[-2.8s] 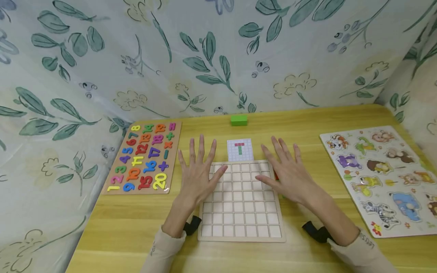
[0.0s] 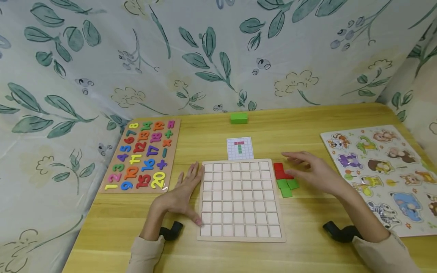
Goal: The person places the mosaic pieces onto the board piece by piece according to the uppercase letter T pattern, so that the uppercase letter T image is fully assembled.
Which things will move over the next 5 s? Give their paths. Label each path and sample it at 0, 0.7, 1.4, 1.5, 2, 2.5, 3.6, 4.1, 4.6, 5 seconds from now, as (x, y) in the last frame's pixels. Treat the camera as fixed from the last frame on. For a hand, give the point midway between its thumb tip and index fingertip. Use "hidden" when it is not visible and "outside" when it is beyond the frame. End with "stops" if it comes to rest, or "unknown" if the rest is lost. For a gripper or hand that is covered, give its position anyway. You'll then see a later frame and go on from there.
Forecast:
red square mosaic tile: (289, 175) (288, 174) (287, 172) (286, 172) (287, 171) (288, 171) (247, 175) stops
right hand: (288, 162) (291, 171) (291, 171) (291, 171) (293, 171) (294, 172) (252, 176) stops

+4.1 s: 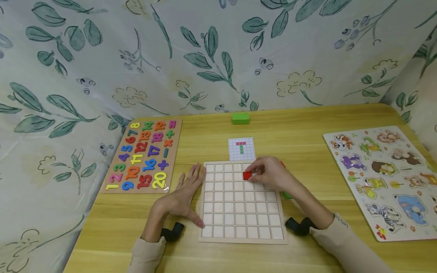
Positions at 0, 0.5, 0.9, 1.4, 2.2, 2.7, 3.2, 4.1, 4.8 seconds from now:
red square mosaic tile: (283, 164) (283, 164) (283, 164) (283, 164) (283, 164) (280, 166) (280, 166) (280, 163) (243, 173)
right hand: (251, 177) (252, 178) (252, 178) (272, 167) (288, 164) (286, 167) (286, 167) (285, 165) (247, 174)

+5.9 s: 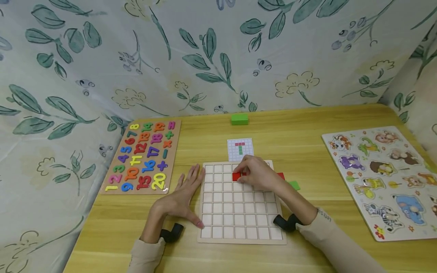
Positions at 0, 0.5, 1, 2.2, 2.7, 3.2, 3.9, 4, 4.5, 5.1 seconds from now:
right hand: (239, 178) (239, 178) (238, 179) (243, 172) (280, 165) (283, 173) (283, 174) (284, 172) (284, 173) (287, 171)

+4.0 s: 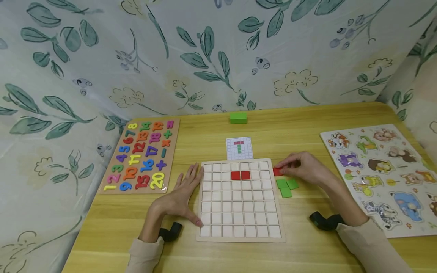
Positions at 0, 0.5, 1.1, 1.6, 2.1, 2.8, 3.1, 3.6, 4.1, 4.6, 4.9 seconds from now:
red square mosaic tile: (278, 172) (277, 171) (280, 167) (280, 164) (269, 161) (230, 173) (227, 176) stops
right hand: (282, 171) (282, 171) (286, 169) (286, 167) (274, 164) (232, 174) (228, 177) stops

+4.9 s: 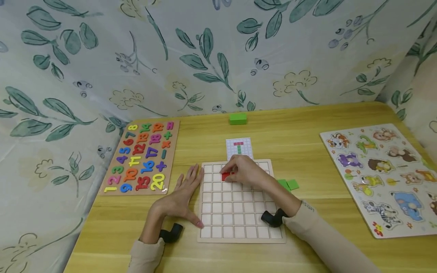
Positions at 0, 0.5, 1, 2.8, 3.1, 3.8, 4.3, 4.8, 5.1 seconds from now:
green square mosaic tile: (292, 184) (292, 184) (292, 184) (292, 176) (283, 174) (239, 185) stops
right hand: (226, 177) (260, 166) (290, 177) (295, 178) (286, 176) (241, 186) (238, 188) stops

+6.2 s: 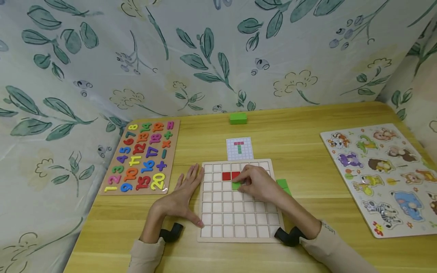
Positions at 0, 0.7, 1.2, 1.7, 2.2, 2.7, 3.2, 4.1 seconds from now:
green square mosaic tile: (282, 184) (282, 184) (282, 183) (280, 181) (281, 180) (282, 177) (282, 172) (238, 194)
right hand: (239, 187) (281, 177) (285, 181) (284, 180) (285, 180) (287, 180) (287, 175) (241, 196)

